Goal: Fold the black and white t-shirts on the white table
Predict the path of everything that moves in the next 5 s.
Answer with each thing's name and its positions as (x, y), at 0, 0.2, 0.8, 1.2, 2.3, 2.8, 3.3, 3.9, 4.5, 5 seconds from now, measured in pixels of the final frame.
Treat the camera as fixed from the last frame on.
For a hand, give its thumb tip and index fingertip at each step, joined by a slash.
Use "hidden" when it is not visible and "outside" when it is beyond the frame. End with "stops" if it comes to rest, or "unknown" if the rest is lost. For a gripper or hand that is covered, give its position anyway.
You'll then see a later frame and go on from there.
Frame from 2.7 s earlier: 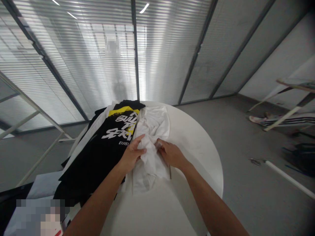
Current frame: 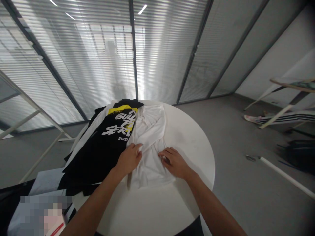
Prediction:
white t-shirt: (150, 146) (152, 150) (152, 157) (153, 157) (154, 158) (153, 159) stops
left hand: (141, 154)/(143, 147) (143, 161)/(148, 155) (147, 126)/(145, 128) unknown
right hand: (163, 160)/(159, 156) (163, 163)/(163, 164) (159, 139)/(158, 138) (157, 140)/(158, 139) (160, 139)/(159, 137) (164, 136)/(163, 134) (167, 141)/(164, 138) (164, 153)/(160, 138) (163, 152)/(163, 152) (164, 149)/(163, 151)

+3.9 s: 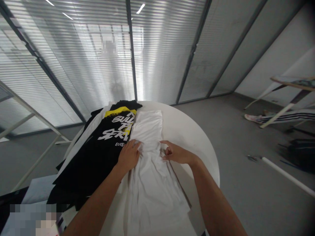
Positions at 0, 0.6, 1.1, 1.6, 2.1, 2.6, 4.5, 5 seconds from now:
white t-shirt: (151, 167) (151, 167) (152, 167) (152, 169) (151, 171) (152, 173) (150, 168) (150, 168)
left hand: (137, 151)/(141, 143) (136, 153)/(141, 145) (137, 154)/(141, 148) (140, 152)/(143, 145) (141, 150)/(144, 144) (143, 152)/(145, 146) (140, 131)/(139, 127) (140, 131)/(137, 129)
right hand: (164, 160)/(160, 143) (163, 159)/(163, 159) (165, 156)/(163, 157) (169, 147)/(167, 148) (165, 148)/(161, 143) (160, 148)/(157, 143) (155, 130)/(155, 131) (155, 132)/(153, 131)

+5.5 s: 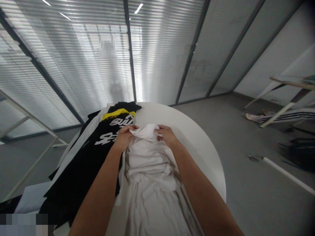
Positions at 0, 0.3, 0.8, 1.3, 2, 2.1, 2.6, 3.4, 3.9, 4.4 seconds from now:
right hand: (155, 131)/(154, 128) (164, 125)/(165, 124) (170, 128)/(169, 128) (161, 135)/(161, 131) (149, 137)/(149, 130) (149, 138)/(149, 130) (159, 133)/(160, 131) (160, 130)/(161, 129) (163, 125)/(165, 126) (163, 130)/(163, 127)

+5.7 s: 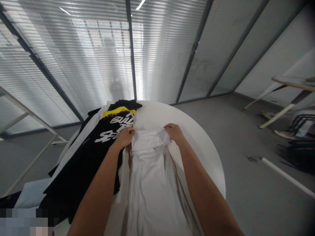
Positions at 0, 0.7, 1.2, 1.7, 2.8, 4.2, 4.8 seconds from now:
white t-shirt: (153, 174) (153, 173) (152, 169) (152, 168) (153, 168) (152, 167) (150, 157)
left hand: (135, 132)/(136, 133) (137, 133)/(136, 130) (138, 137)/(137, 127) (132, 140)/(137, 127) (132, 134)/(136, 124) (138, 130)/(137, 129) (131, 130)/(132, 131)
right hand: (166, 130)/(164, 128) (163, 133)/(163, 129) (167, 134)/(167, 130) (167, 141)/(163, 130) (170, 131)/(168, 127) (167, 129)/(166, 121) (171, 126)/(166, 123)

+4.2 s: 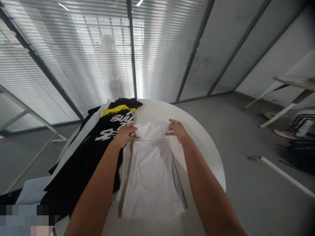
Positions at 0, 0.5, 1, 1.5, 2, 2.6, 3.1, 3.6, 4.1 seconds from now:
white t-shirt: (152, 166) (150, 156) (150, 155) (150, 156) stops
left hand: (139, 129)/(138, 128) (131, 129)/(132, 130) (136, 128)/(138, 126) (145, 135)/(143, 128) (138, 135)/(138, 128) (135, 136)/(136, 128) (134, 144)/(135, 130) (131, 145)/(132, 131) (135, 134)/(133, 140)

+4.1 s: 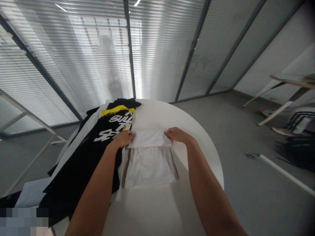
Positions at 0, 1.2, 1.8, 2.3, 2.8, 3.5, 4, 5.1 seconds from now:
white t-shirt: (149, 157) (148, 157) (148, 156) (149, 153) (148, 153) (149, 153) (149, 149) (150, 149)
left hand: (134, 134)/(132, 139) (128, 128)/(128, 131) (129, 128)/(130, 131) (130, 128)/(131, 132) (129, 145)/(130, 143) (134, 130)/(132, 134) (133, 127)/(134, 128) (133, 134)/(132, 139)
right hand: (166, 134)/(169, 138) (169, 131)/(168, 134) (164, 129)/(164, 131) (167, 130)/(168, 131) (169, 143)/(173, 143) (165, 128)/(164, 131) (167, 126)/(167, 125) (170, 140)/(167, 136)

